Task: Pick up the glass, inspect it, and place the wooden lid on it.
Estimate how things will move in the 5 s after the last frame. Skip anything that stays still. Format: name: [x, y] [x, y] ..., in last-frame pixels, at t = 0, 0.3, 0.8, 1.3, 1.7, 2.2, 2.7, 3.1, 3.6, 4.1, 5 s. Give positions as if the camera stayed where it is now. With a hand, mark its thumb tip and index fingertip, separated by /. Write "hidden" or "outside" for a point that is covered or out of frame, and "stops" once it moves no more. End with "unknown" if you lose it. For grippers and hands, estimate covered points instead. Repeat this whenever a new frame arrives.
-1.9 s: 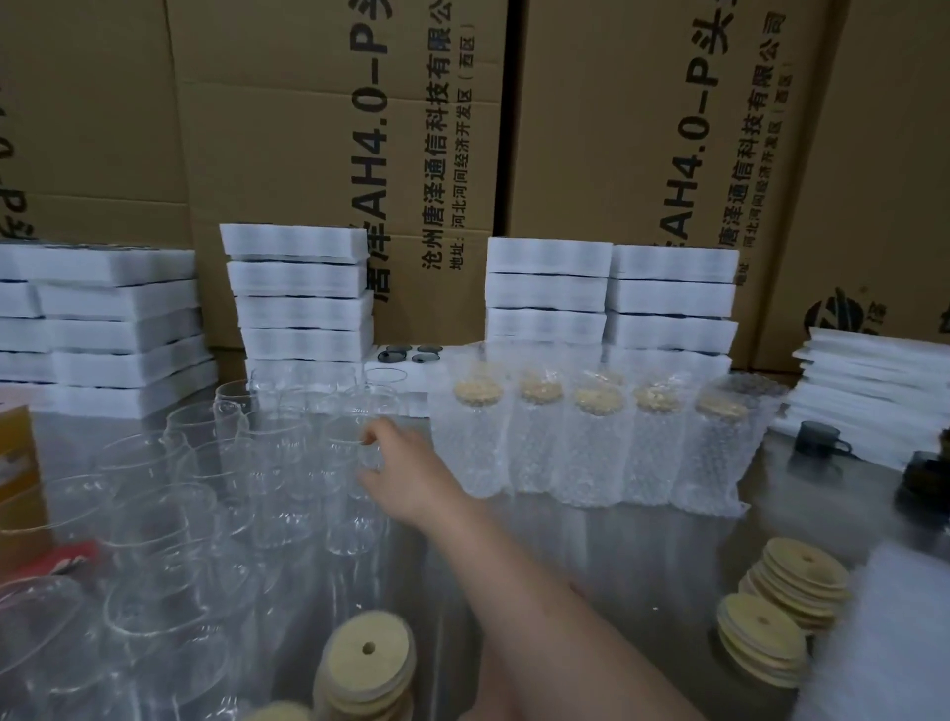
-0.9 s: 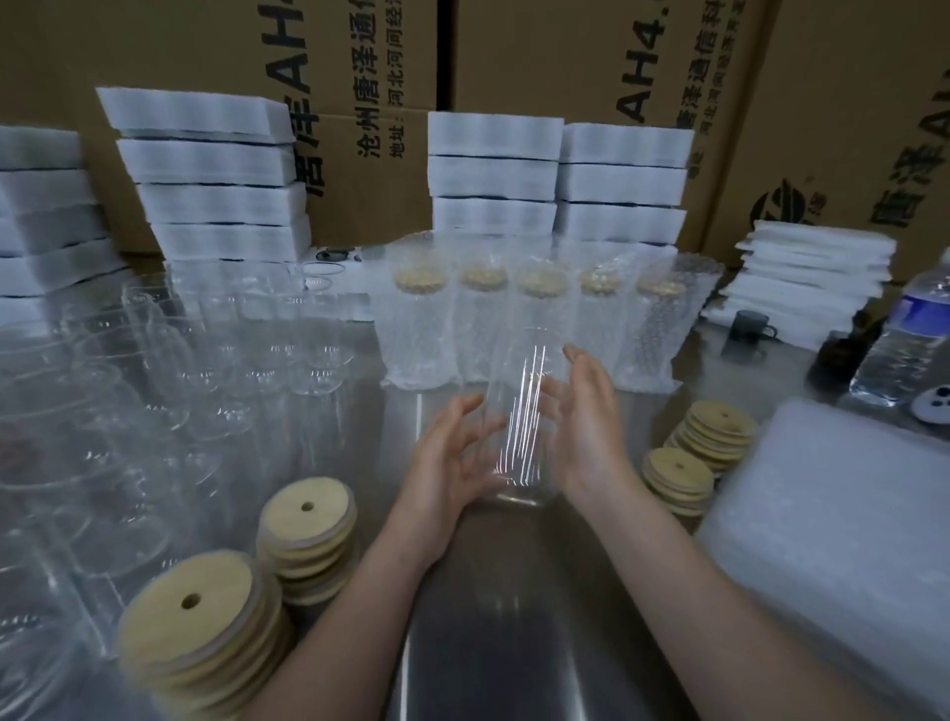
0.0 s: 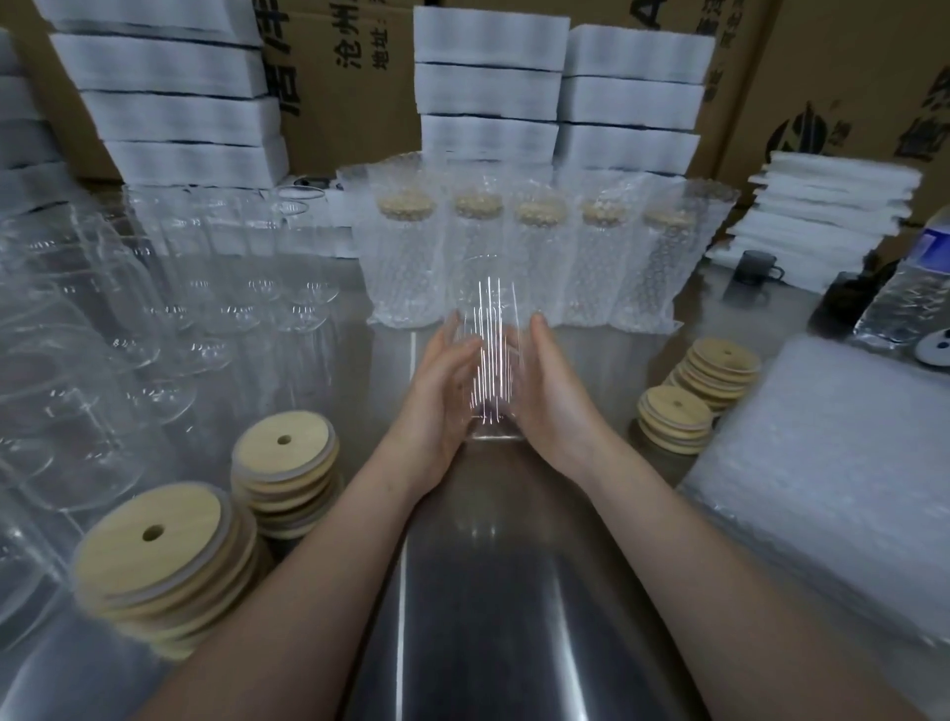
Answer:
clear drinking glass: [491, 354] [499, 356] [493, 358] [499, 358] [493, 359] [497, 363] [506, 355] [508, 351] [501, 359] [504, 360] [522, 366]
left hand: [485, 344]/[476, 311] [482, 333]/[463, 299] [502, 334]/[466, 298] [455, 317]/[474, 295] [444, 325]/[456, 298] [510, 323]/[472, 302] [443, 297]/[483, 293] [515, 301]/[476, 283] [432, 281]/[484, 297] [445, 301]/[457, 306] [453, 294]/[491, 289]
right hand: [531, 323]/[474, 332] [517, 317]/[511, 322] [541, 307]/[513, 311] [539, 313]/[488, 326] [527, 309]/[495, 316] [534, 301]/[484, 328] [548, 311]/[504, 321] [559, 303]/[497, 314] [552, 298]/[503, 319] [551, 293]/[495, 301] [521, 334]/[516, 324]

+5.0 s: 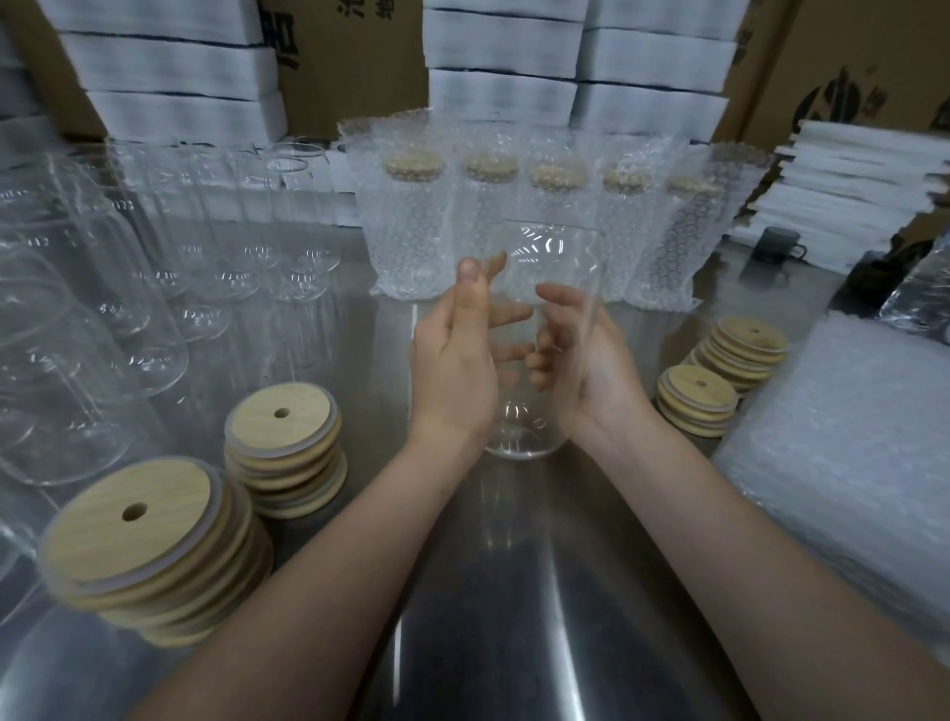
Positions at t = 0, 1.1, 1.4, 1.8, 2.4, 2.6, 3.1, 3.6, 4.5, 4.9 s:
clear drinking glass: [540, 339] [514, 304] [512, 325] [505, 329] [498, 315] [490, 313] [494, 321] [506, 311] [443, 293] [464, 290]
left hand: [469, 256]/[509, 253] [594, 339]/[513, 230] [558, 357]/[526, 254] [545, 355]/[518, 268] [564, 348]/[478, 259] [556, 338]/[465, 258] [556, 350]/[490, 259] [586, 338]/[490, 234] [445, 247]/[443, 281] [497, 266]/[464, 272]
right hand: [538, 305]/[533, 294] [554, 274]/[555, 244] [548, 274]/[554, 263] [566, 270]/[567, 271] [571, 280]/[537, 247] [550, 297]/[519, 249] [515, 311]/[556, 266] [589, 251]/[569, 254] [470, 360]/[493, 257] [536, 278]/[529, 231]

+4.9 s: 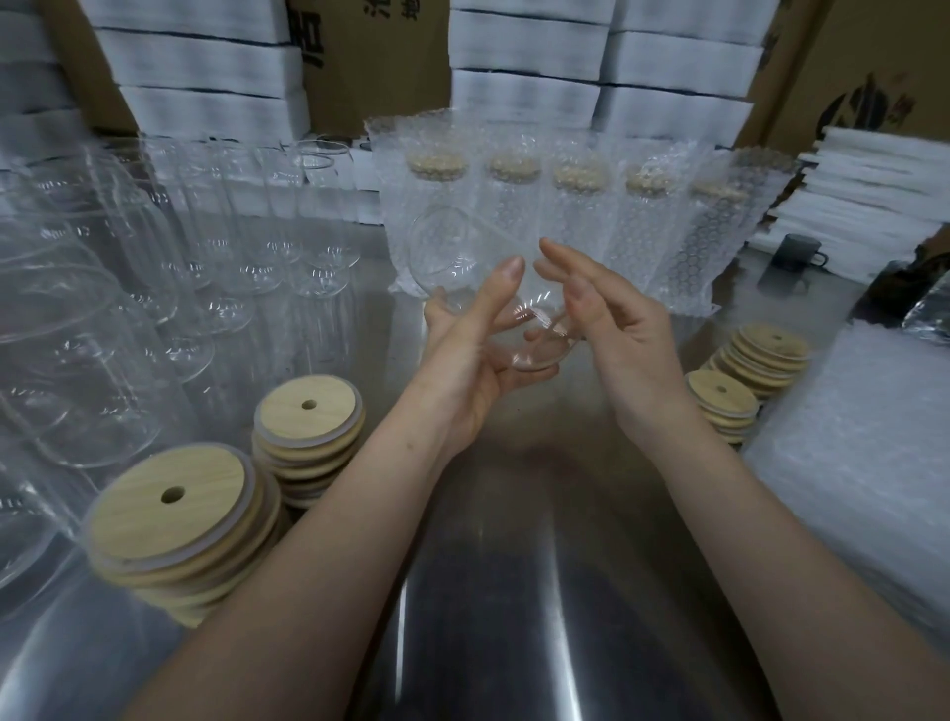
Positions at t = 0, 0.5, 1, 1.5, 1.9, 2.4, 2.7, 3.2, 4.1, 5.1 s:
clear drinking glass: [490, 288] [502, 301] [532, 311] [527, 321] [522, 315] [480, 292] [448, 290] [427, 298] stops
round wooden lid: [720, 392] [720, 392] [720, 392] [720, 392] [720, 392] [681, 369] [667, 361] [651, 351] [579, 327] [578, 318]
left hand: [525, 265]/[487, 272] [453, 248]/[532, 290] [495, 265]/[590, 299] [489, 264]/[537, 294] [496, 266]/[509, 298] [545, 310]/[436, 260] [498, 318]/[398, 262] [471, 324]/[361, 254] [601, 363]/[564, 277] [569, 319]/[569, 302]
right hand: [563, 279]/[557, 232] [523, 347]/[531, 240] [501, 342]/[566, 261] [570, 265]/[569, 272] [611, 274]/[591, 285] [634, 369]/[664, 343] [648, 398]/[671, 359] [624, 364]/[647, 333] [586, 288]/[530, 288] [603, 282]/[548, 299]

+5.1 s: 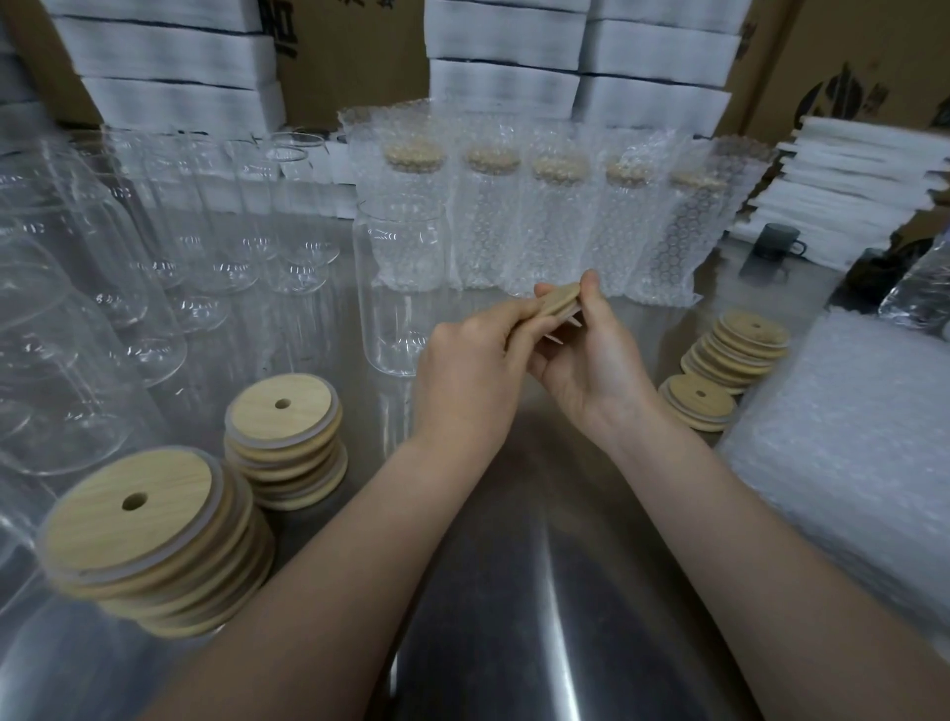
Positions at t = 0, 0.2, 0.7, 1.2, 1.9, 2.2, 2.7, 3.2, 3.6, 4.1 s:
clear drinking glass: [402, 296] [402, 296] [402, 296] [402, 296] [402, 296] [402, 296] [402, 290] [447, 296] [505, 300] [499, 299]
round wooden lid: [554, 309] [552, 309] [551, 316] [550, 309] [561, 305] [557, 302] [556, 300] [589, 298] [607, 276] [585, 268]
left hand: [547, 311]/[548, 294] [548, 318]/[555, 299] [539, 345]/[538, 282] [544, 320]/[550, 294] [460, 274]/[387, 223] [464, 292]/[326, 247] [455, 315]/[352, 275] [471, 333]/[401, 252] [472, 348]/[468, 248] [469, 352]/[470, 252]
right hand: [582, 273]/[528, 291] [577, 276]/[523, 290] [557, 283]/[506, 295] [569, 275]/[506, 297] [587, 259]/[558, 292] [581, 258]/[550, 288] [586, 265]/[529, 286] [621, 268]/[567, 271] [617, 248]/[611, 217] [580, 266]/[580, 218]

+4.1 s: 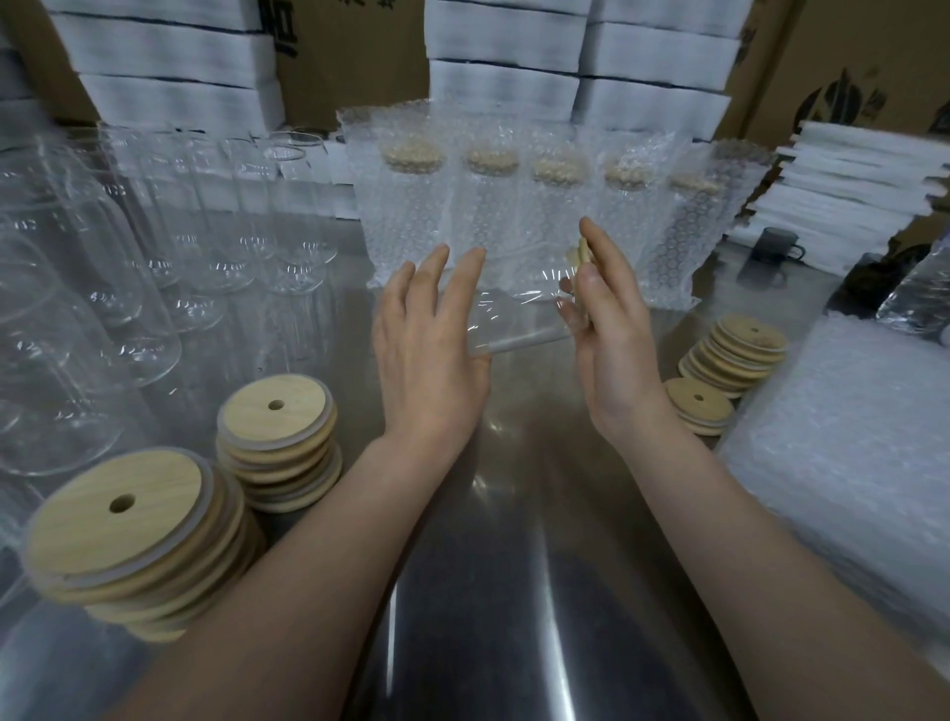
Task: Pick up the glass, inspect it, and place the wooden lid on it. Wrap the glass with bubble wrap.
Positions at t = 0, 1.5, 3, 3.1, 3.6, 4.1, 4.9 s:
clear drinking glass: [497, 300] [486, 299] [421, 296] stops
round wooden lid: [583, 271] [567, 274] [421, 212] stops
bubble wrap bag: [855, 425] [855, 425] [786, 398] [773, 369] [634, 332] [570, 323] [553, 374]
left hand: [466, 353]/[468, 253] [461, 346]/[459, 247] [467, 306]/[349, 231] [468, 288]/[372, 204] [630, 397]/[566, 304] [552, 354]/[552, 344] [506, 336]/[518, 325]
right hand: [578, 268]/[579, 221] [563, 264]/[562, 218] [829, 315]/[843, 246] [830, 298]/[837, 222] [671, 274]/[666, 216] [587, 283]/[600, 236] [572, 329]/[542, 321]

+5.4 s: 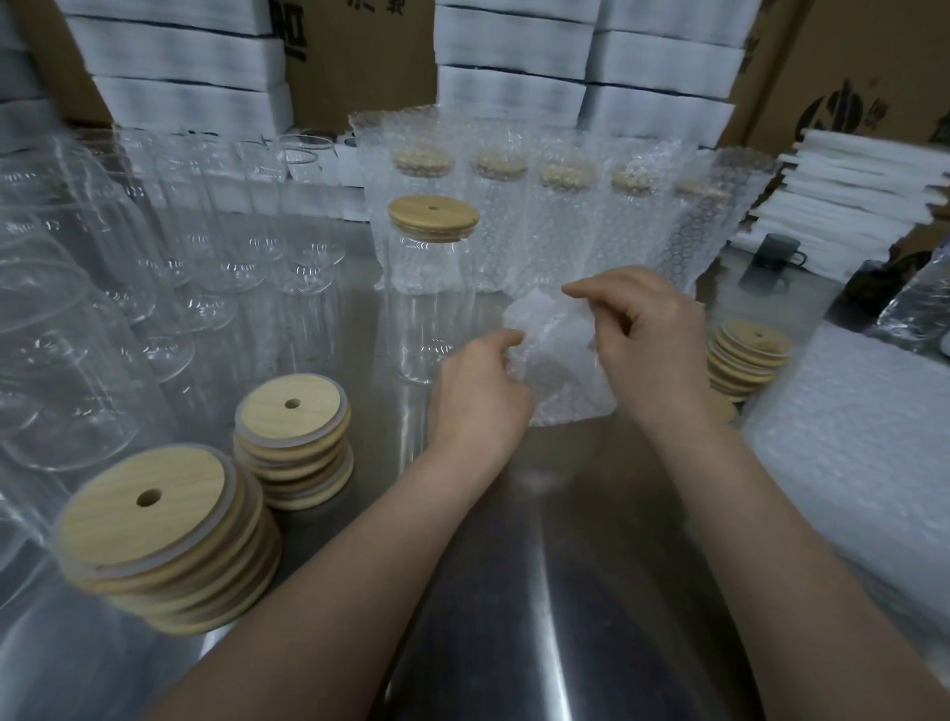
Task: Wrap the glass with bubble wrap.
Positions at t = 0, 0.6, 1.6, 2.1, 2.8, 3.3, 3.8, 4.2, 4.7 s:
clear drinking glass: [433, 299] [433, 299] [572, 272] [596, 282] [606, 263] [604, 266] [595, 250] [562, 266] [546, 277]
round wooden lid: [433, 216] [433, 216] [653, 181] [661, 184] [687, 184] [689, 181] [668, 168] [589, 196] [566, 205]
bubble wrap bag: [561, 357] [554, 382] [546, 343] [528, 334] [540, 329] [532, 321] [541, 314] [536, 315] [529, 318]
left hand: [500, 382]/[523, 323] [515, 385]/[521, 388] [499, 334]/[503, 336] [489, 300]/[508, 331] [520, 284]/[544, 324] [550, 376]/[470, 259] [568, 350]/[480, 262] [575, 331]/[493, 253] [573, 315]/[500, 242]
right hand: [607, 299]/[576, 286] [443, 266]/[491, 170] [614, 211]/[635, 190] [599, 240]/[669, 177] [605, 230]/[700, 185] [612, 227]/[704, 181] [585, 230]/[677, 169] [532, 270]/[607, 193] [522, 281]/[583, 199]

